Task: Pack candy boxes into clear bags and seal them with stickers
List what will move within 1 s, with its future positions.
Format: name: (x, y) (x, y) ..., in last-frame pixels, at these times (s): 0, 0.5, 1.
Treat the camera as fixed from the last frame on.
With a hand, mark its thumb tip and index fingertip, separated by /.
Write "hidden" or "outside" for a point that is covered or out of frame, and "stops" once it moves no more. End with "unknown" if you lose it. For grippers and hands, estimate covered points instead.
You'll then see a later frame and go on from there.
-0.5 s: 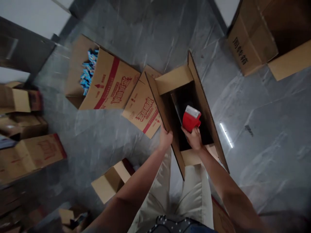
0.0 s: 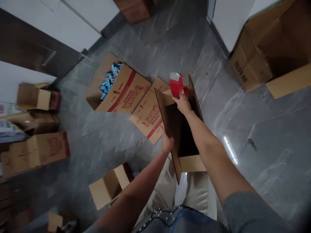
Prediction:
printed cardboard box: (184, 129) (186, 124) (180, 121)
red tape dispenser: (177, 86) (228, 122) (197, 133)
left hand: (171, 137)/(166, 124) (180, 133)/(170, 123) (176, 126)/(173, 120)
right hand: (178, 99)/(172, 96) (207, 130)/(210, 123) (184, 134)/(189, 129)

